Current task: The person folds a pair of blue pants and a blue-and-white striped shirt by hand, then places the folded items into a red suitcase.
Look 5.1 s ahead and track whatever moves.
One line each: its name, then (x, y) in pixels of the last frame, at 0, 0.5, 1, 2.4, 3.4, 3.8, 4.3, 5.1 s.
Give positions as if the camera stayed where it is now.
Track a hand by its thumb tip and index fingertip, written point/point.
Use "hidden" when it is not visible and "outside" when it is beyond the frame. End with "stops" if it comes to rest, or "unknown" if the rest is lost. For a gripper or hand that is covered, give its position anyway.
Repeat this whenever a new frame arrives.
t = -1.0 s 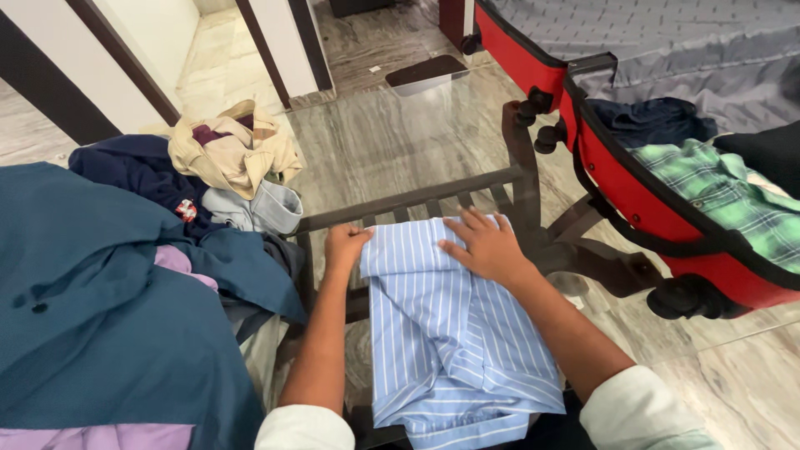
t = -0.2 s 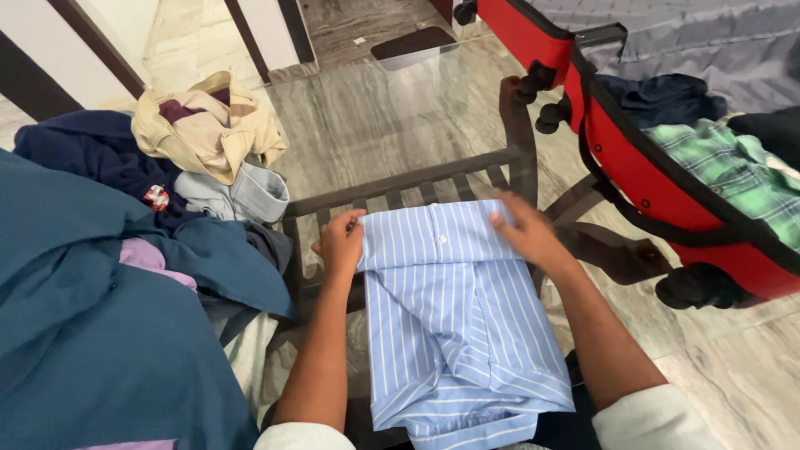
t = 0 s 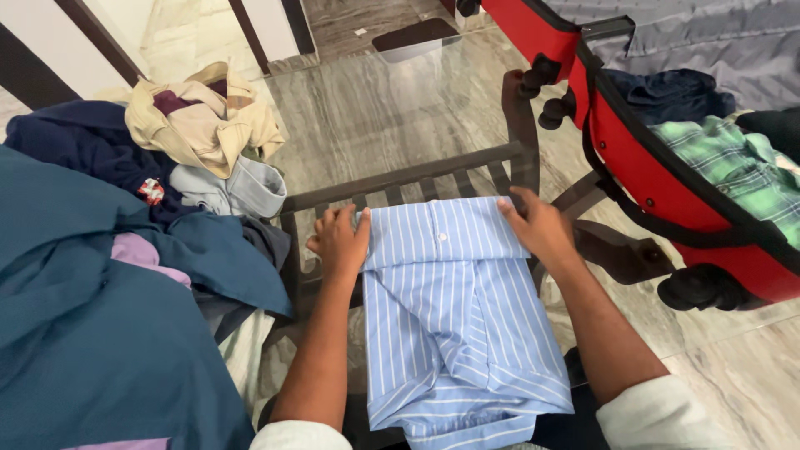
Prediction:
blue-and-white striped shirt: (458, 316) (459, 313) (460, 315) (458, 301) (459, 297) (450, 292) (454, 287) (452, 294)
left hand: (366, 215)/(357, 211) (358, 214)/(353, 213) (356, 207)/(339, 189) (393, 256)/(394, 183) (393, 303)/(390, 256) (428, 270)/(420, 234) (410, 278)/(388, 217) (408, 331)/(422, 305)
right hand: (501, 205)/(516, 189) (499, 205)/(503, 184) (502, 200)/(502, 179) (480, 235)/(461, 185) (483, 278)/(482, 238) (435, 283)/(438, 226) (474, 273)/(465, 200) (514, 301)/(501, 287)

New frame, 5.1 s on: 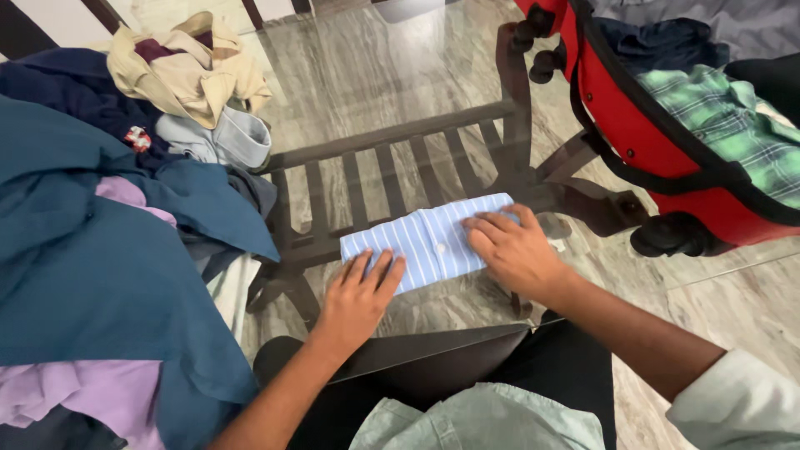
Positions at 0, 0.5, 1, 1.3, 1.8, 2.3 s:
blue-and-white striped shirt: (428, 244) (428, 240) (431, 222) (435, 223) (429, 220) (430, 245)
left hand: (384, 278)/(398, 252) (380, 288)/(388, 239) (374, 239)/(373, 211) (379, 207)/(370, 198) (375, 266)/(363, 243) (389, 293)/(386, 278)
right hand: (488, 253)/(475, 237) (485, 271)/(475, 236) (476, 223)/(468, 191) (464, 197)/(465, 189) (488, 249)/(490, 212) (482, 250)/(472, 227)

